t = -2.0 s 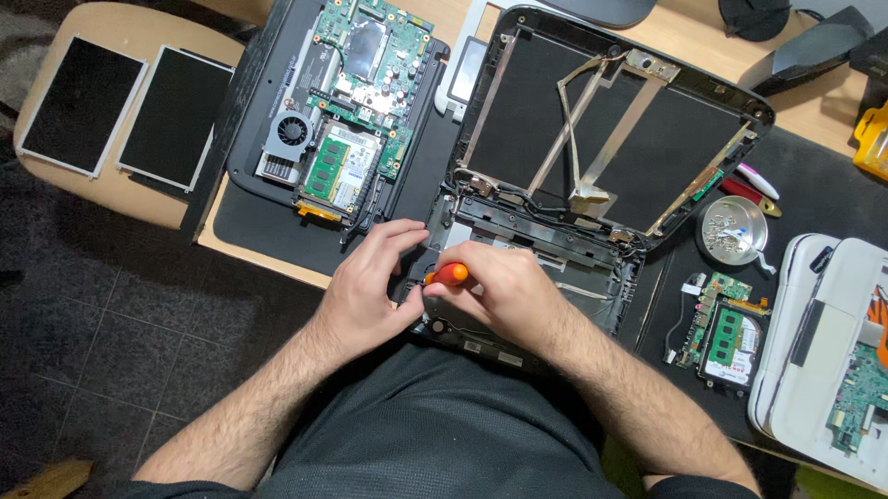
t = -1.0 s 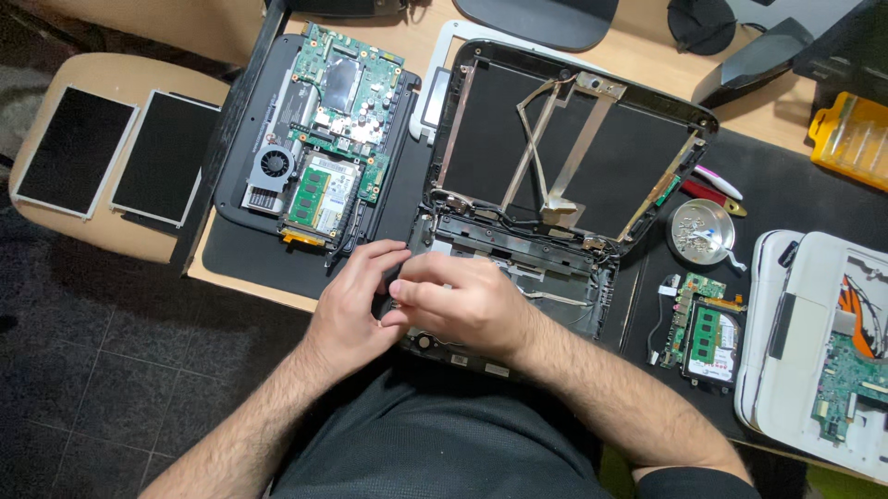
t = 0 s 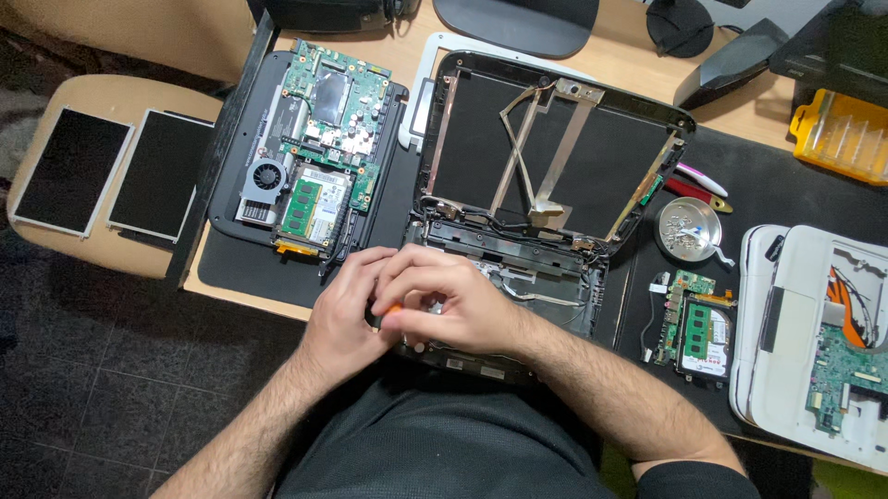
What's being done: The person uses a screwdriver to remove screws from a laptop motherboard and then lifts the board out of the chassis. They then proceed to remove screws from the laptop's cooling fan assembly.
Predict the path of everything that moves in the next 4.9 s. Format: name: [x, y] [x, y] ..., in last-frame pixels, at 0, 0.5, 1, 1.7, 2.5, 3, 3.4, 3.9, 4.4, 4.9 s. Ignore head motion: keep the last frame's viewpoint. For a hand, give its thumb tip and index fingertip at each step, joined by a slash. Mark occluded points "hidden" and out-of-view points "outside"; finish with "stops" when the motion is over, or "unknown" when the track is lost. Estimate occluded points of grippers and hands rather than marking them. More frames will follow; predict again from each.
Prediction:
orange and red screwdriver: [394, 310] [390, 305] [401, 305] [397, 294] [399, 291] [395, 299] [391, 297] [389, 287] [401, 286] [392, 280]
left hand: [402, 311]/[399, 268] [403, 310]/[399, 264] [403, 313]/[401, 265] [397, 308]/[399, 265] [397, 312]/[401, 262] [400, 311]/[400, 266] [402, 307]/[398, 266] [406, 304]/[397, 273] [398, 307]/[390, 292] [400, 301]/[390, 286]
right hand: [381, 321]/[377, 311] [387, 305]/[372, 310] [381, 333]/[381, 296] [395, 296]/[379, 279] [385, 314]/[378, 278] [381, 319]/[379, 290] [383, 310]/[381, 288] [395, 280]/[367, 286] [390, 312]/[383, 273] [397, 281]/[374, 274]

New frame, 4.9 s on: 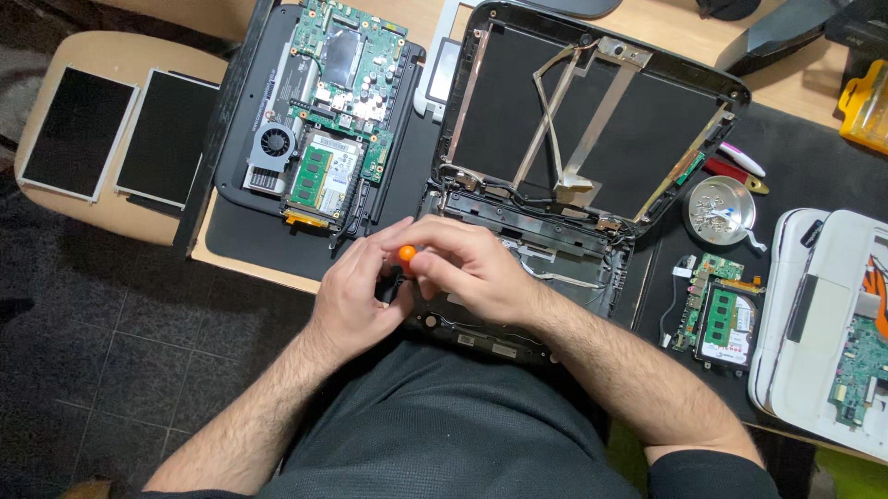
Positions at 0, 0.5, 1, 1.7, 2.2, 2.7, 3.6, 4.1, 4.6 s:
orange and red screwdriver: [407, 256] [411, 259] [424, 245] [436, 244] [427, 243] [423, 247] stops
left hand: [413, 277]/[403, 262] [413, 277]/[404, 265] [410, 276]/[411, 277] [410, 275]/[403, 272] [405, 282]/[409, 244] [404, 282]/[410, 224] [412, 275]/[413, 229] [405, 281]/[411, 219] [414, 278]/[422, 230]
right hand: [411, 258]/[387, 249] [409, 266]/[386, 237] [411, 259]/[406, 234] [424, 253]/[422, 231] [425, 236]/[412, 227] [424, 244]/[410, 232] [414, 262]/[406, 234] [416, 253]/[410, 237] [427, 247]/[399, 228]

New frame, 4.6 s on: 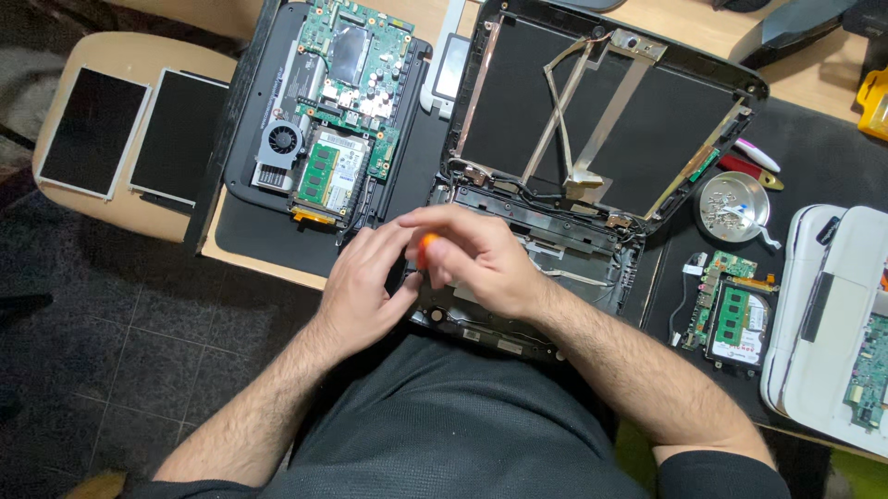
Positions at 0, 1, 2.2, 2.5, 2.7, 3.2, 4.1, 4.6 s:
orange and red screwdriver: [427, 247] [442, 261] [449, 274] [492, 297] [704, 243] [745, 238] [598, 220] [621, 214]
cooling fan with metal heatsink plate: hidden hidden [533, 231] [533, 231] [533, 231] [526, 247] [485, 254] [520, 251]
left hand: [419, 275]/[428, 227] [415, 273]/[406, 260] [414, 261]/[414, 279] [453, 292]/[459, 285] [457, 273]/[448, 268] [487, 295]/[491, 247] [427, 279]/[455, 240] [445, 283]/[452, 256]
right hand: [432, 243]/[405, 224] [420, 276]/[415, 249] [442, 265]/[440, 264] [496, 292]/[490, 286] [685, 237]/[680, 239] [710, 234]/[698, 234] [594, 201]/[575, 224] [587, 218]/[595, 231]

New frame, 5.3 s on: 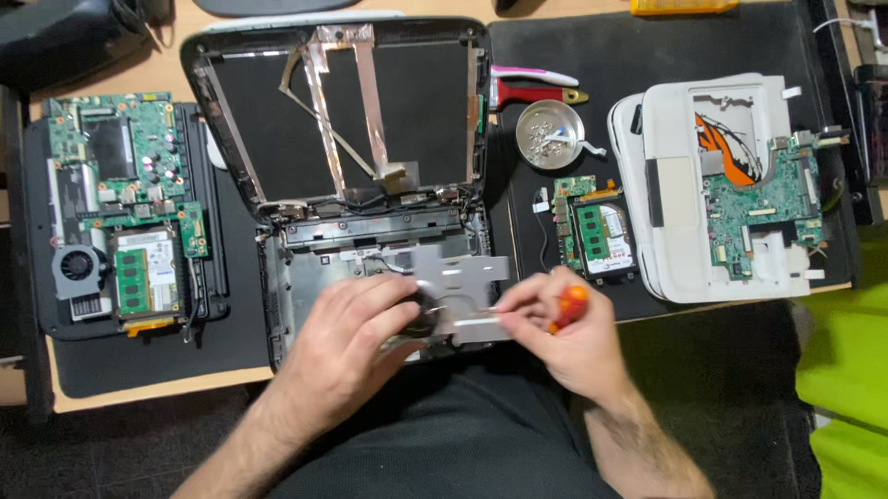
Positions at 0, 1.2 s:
orange and red screwdriver: [568, 309] [589, 188]
cooling fan with metal heatsink plate: [441, 299] [501, 224]
left hand: [419, 338]/[412, 306] [212, 190]/[169, 138]
right hand: [505, 321]/[546, 321] [542, 192]/[573, 193]

